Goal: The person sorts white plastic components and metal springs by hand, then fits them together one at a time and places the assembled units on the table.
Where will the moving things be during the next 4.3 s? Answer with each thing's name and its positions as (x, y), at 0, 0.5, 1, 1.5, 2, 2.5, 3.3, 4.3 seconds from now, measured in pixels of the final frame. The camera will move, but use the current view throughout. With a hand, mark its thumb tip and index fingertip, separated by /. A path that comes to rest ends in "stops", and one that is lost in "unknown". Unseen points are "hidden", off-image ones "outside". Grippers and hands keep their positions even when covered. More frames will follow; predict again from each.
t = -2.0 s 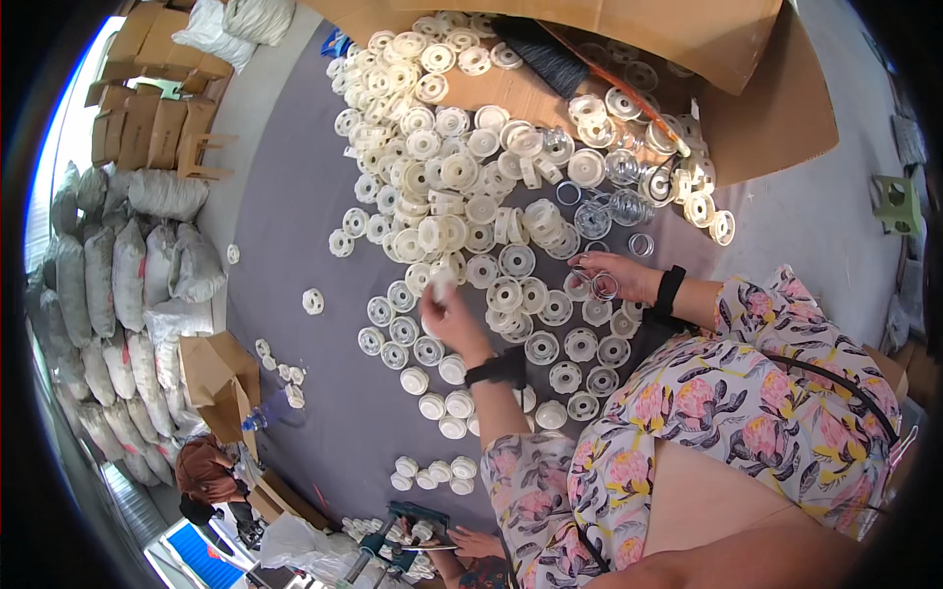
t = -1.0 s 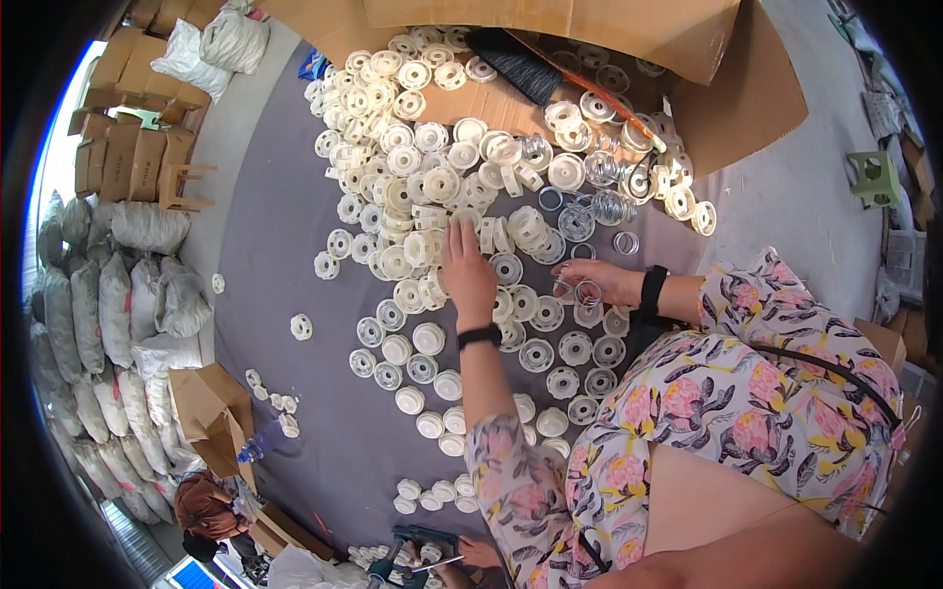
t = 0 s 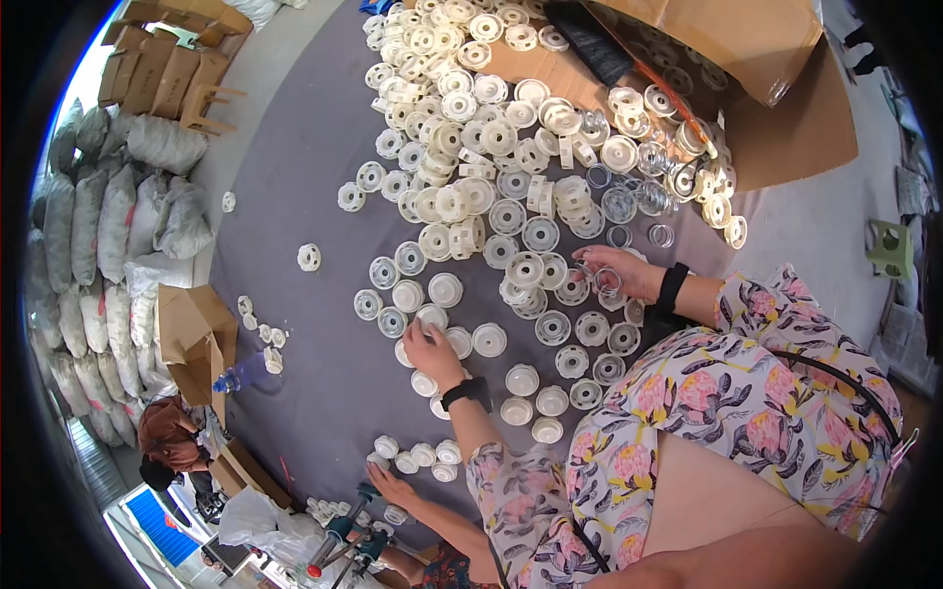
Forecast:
bunch of metal springs: (598, 278) (605, 278) (628, 261) (597, 288) (596, 287) (604, 282) (656, 274) (618, 290)
white plastic cap: hidden hidden (520, 132) (383, 320) (393, 320) (400, 322) stops
white plastic cap: (532, 94) (532, 94) (532, 94) (532, 94) (532, 94) (532, 94) (524, 98) (400, 312)
left hand: (430, 327)/(415, 320) (485, 223)/(470, 203) (524, 150)/(515, 130) (377, 319)/(367, 316) (394, 321)/(377, 317) (404, 321)/(384, 321) (541, 101)/(509, 79) (384, 305)/(378, 294)
right hand: (585, 253)/(576, 256) (592, 257)/(582, 258) (621, 235)/(608, 236) (586, 266)/(575, 266) (585, 265)/(575, 268) (593, 260)/(582, 261) (650, 251)/(636, 250) (604, 266)/(592, 269)

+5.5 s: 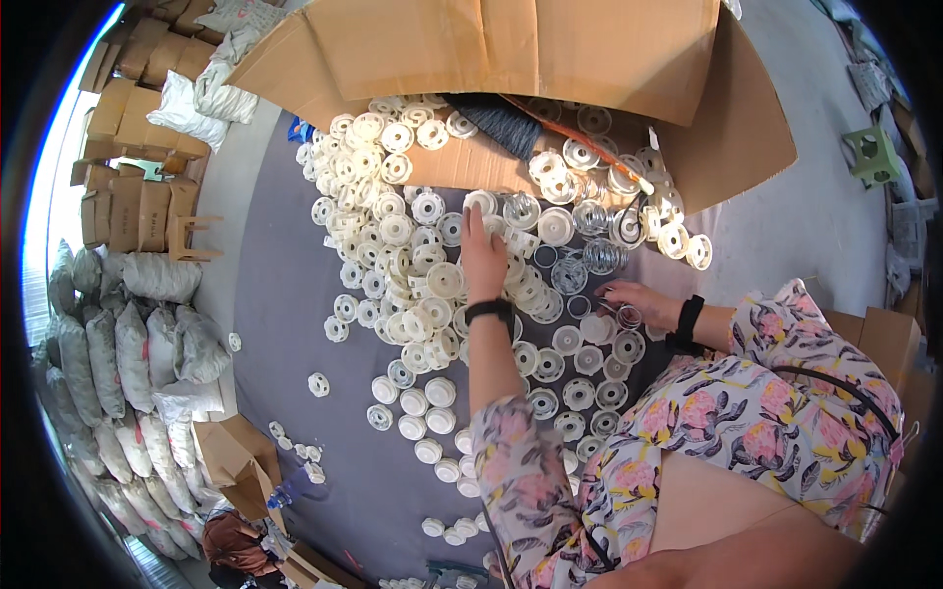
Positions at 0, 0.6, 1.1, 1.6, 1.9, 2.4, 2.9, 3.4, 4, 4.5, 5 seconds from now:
bunch of metal springs: (620, 314) (569, 331) (531, 358) (547, 362) (544, 362) (524, 377) (604, 320) (629, 292) (630, 306) (621, 290) hidden
white plastic cap: (480, 206) (496, 357) (488, 404) (371, 426) stops
white plastic cap: hidden (507, 327) (503, 357) (523, 366) (517, 366) (483, 401) (385, 387) (389, 385) (397, 385) stops
left hand: (495, 231)/(481, 209) (489, 346)/(490, 332) (484, 402)/(483, 396) (363, 420)/(357, 429) (382, 427)/(368, 428) (493, 400)/(476, 378) (391, 374)/(380, 371) (401, 383)/(381, 380) (399, 406)/(382, 401) (417, 435)/(398, 436) (546, 430)/(517, 441)
right hand: (606, 297)/(596, 297) (554, 323)/(535, 314) (508, 348)/(503, 333) (526, 355)/(521, 341) (520, 355)/(517, 342) (497, 371)/(498, 369) (589, 324)/(584, 308) (636, 312)/(631, 296) (632, 325)/(626, 310) (632, 309)/(615, 272) (591, 364)/(556, 355)

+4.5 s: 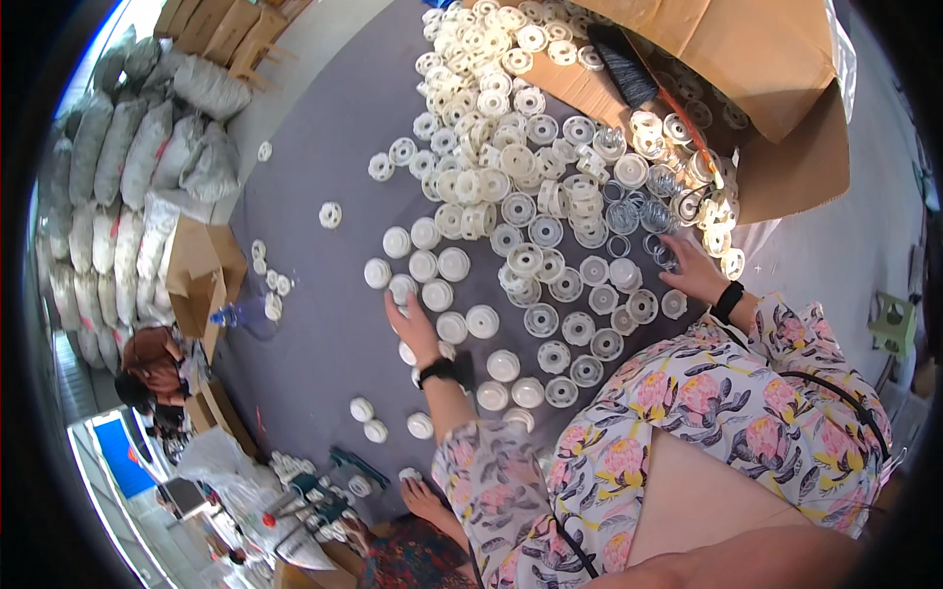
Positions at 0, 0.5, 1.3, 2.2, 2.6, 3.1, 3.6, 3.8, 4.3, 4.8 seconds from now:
white capped plastic unit: (502, 365) (502, 365) (502, 365) (502, 365) (502, 365) (502, 365) (502, 365) (502, 365) (502, 365) (480, 354)
white capped plastic unit: (526, 392) (526, 392) (526, 392) (526, 392) (526, 392) (526, 392) (526, 392) (526, 392) (526, 392) (501, 377)
white capped plastic unit: hidden (514, 408) (514, 408) (514, 408) (514, 408) (514, 408) (514, 408) (514, 408) (498, 405) (485, 403)
white plastic base with spring: hidden hidden (607, 290) (749, 292) (717, 272) (643, 279) (600, 291) (586, 297) (497, 385) (512, 390)
white plastic cap: hidden hidden (600, 293) (690, 222) hidden hidden hidden hidden hidden hidden
white plastic cap: hidden hidden hidden hidden hidden (547, 269) (589, 289) (575, 294) (496, 379) (512, 390)
left hand: (410, 294)/(388, 290) (529, 357)/(497, 354) (609, 302)/(593, 282) (687, 223)/(691, 234) (658, 261)/(660, 262) (551, 278)/(537, 255) (593, 301)/(584, 278) (591, 316)/(580, 291) (518, 387)/(490, 382) (528, 393)/(482, 396)
right hand: (665, 277)/(664, 239) (606, 308)/(583, 280) (609, 286)/(598, 273) (764, 279)/(741, 273) (729, 256)/(704, 257) (644, 255)/(626, 276) (594, 261)/(579, 282) (577, 269)/(563, 289) (519, 350)/(519, 340) (535, 374)/(488, 351)

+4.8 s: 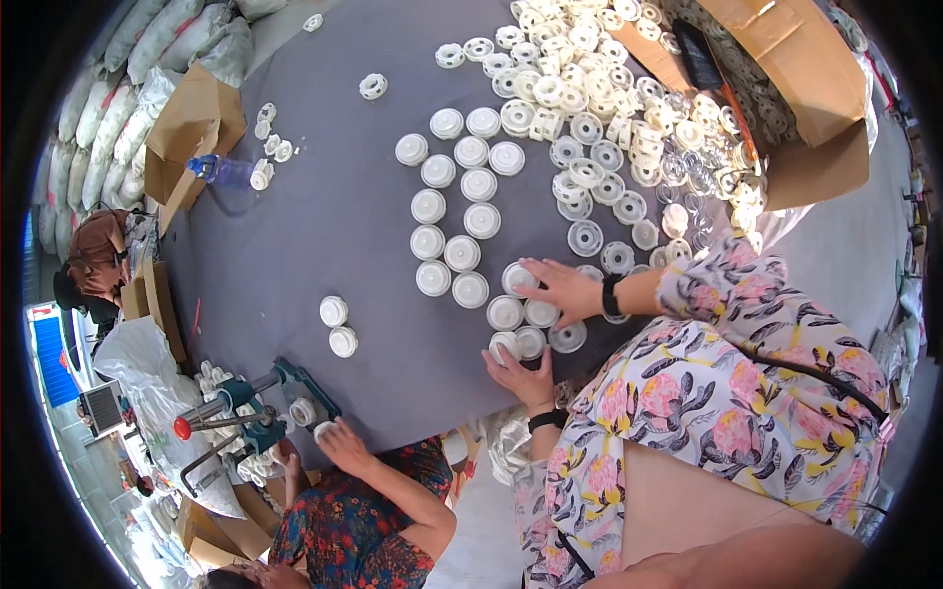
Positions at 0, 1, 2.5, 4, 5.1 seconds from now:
white capped plastic unit: (520, 278) (437, 233) hidden hidden hidden
white capped plastic unit: (541, 309) (442, 268) hidden hidden hidden
white capped plastic unit: (504, 348) (402, 325) hidden hidden hidden
white plastic base with spring: (528, 342) (458, 335) hidden hidden hidden
white plastic cap: (528, 342) (458, 335) hidden hidden hidden
white plastic cap: hidden hidden hidden (641, 267) (646, 303)
left hand: (543, 349)/(494, 343) (434, 347)/(405, 336) (465, 248)/(463, 210) (631, 219)/(629, 189) (653, 300)/(636, 288)
right hand: (557, 325)/(516, 287) (530, 254)/(510, 228) (508, 206)/(490, 185) (657, 282)/(642, 250) (658, 281)/(652, 274)

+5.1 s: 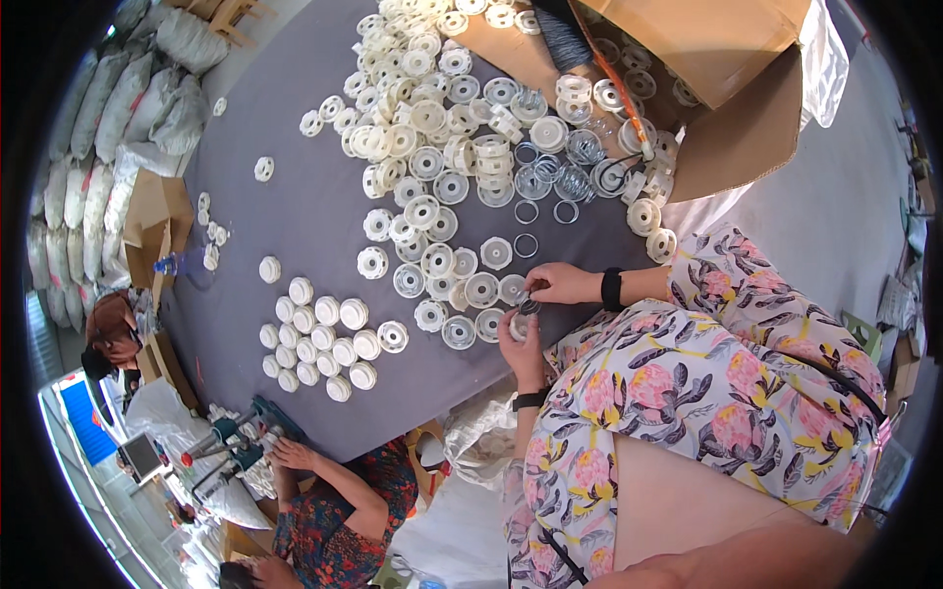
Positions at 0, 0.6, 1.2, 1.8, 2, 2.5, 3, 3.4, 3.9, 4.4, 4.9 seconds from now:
white plastic cap: (522, 324) (497, 343) (448, 336) (400, 360) (383, 364) stops
white plastic base: (458, 331) (458, 331) (459, 336) (407, 362) hidden hidden hidden hidden hidden hidden hidden
white plastic cap: hidden (467, 289) (467, 289) (467, 289) (464, 289) (495, 320) (426, 355) (399, 362) stops
white plastic base: (491, 324) (491, 324) (491, 324) (491, 324) (491, 324) (496, 324) (431, 357) hidden hidden hidden hidden
white plastic cap: hidden hidden (521, 284) (521, 284) (521, 284) (521, 284) (521, 284) (520, 284) (519, 285) (518, 286) (506, 316)
metal spring: (528, 305) (504, 324) hidden hidden hidden hidden hidden hidden hidden hidden hidden
metal spring: (525, 246) (525, 246) (525, 246) (525, 246) (525, 246) (525, 246) (522, 244) (486, 273) (484, 304) hidden hidden
left hand: (533, 318)/(511, 309) (523, 335)/(490, 323) (475, 330)/(443, 326) (419, 359)/(401, 355) (470, 298)/(448, 292) (522, 321)/(493, 316) (452, 352)/(432, 352) (505, 318)/(488, 310) (523, 346)/(516, 339) (540, 305)/(540, 288) (525, 315)/(499, 300)
right hand: (533, 300)/(531, 290) (505, 321)/(503, 314) (505, 318)/(498, 318) (549, 269)/(546, 267) (542, 282)/(539, 279) (542, 286)/(540, 283) (535, 257)/(527, 250) (506, 289)/(500, 284) (505, 313)/(497, 310) (528, 262)/(522, 261) (512, 294)/(511, 299)

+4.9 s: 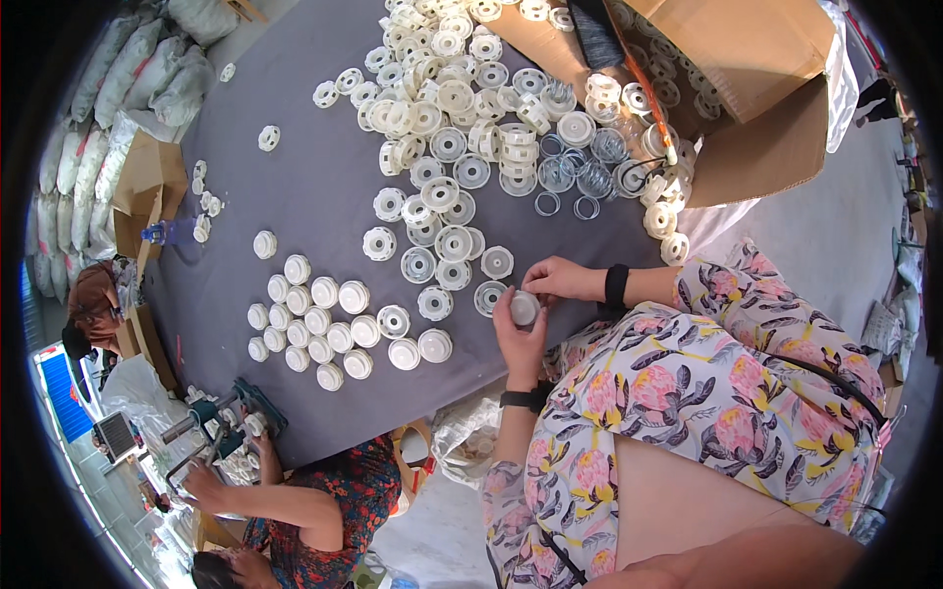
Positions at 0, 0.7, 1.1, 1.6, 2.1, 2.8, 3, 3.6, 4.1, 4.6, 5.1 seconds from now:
white plastic cap: (523, 308) (469, 330) (459, 343) stops
white plastic base: (489, 299) (467, 328) hidden hidden hidden hidden hidden hidden hidden hidden hidden
white plastic cap: (497, 262) (497, 262) (497, 262) (497, 262) (497, 262) (535, 313) (505, 311) (514, 306) stops
white plastic base: (452, 274) (452, 274) (489, 288) (508, 303) (503, 311) (503, 311) (506, 316) hidden hidden hidden hidden
white plastic base: (435, 303) (435, 303) (435, 303) (435, 303) (435, 303) (435, 303) (435, 303) (460, 290) (498, 259) (515, 259) (521, 257)
metal spring: (547, 203) (548, 199) (526, 247) (504, 275) hidden hidden hidden hidden hidden hidden hidden
metal spring: (585, 208) (585, 208) (585, 208) (585, 208) (585, 208) (585, 208) (585, 208) (581, 208) (580, 224) (512, 256) (524, 255)
left hand: (538, 309)/(513, 292) (484, 324)/(452, 312) (505, 301)/(486, 287) (529, 311)/(491, 296) (548, 298)/(534, 266) (549, 325)/(519, 299) (523, 321)/(491, 304) (480, 306)/(453, 291) (516, 260)/(484, 247) (510, 286)/(503, 274) (498, 233)/(491, 213)
right hand: (526, 287)/(524, 292) (554, 215)/(543, 201) (527, 252)/(521, 242) (521, 288)/(511, 279) (574, 254)/(560, 244) (533, 306)/(525, 303) (549, 275)/(542, 263) (593, 230)/(575, 214) (590, 235)/(578, 223) (522, 264)/(508, 259) (540, 276)/(534, 272)

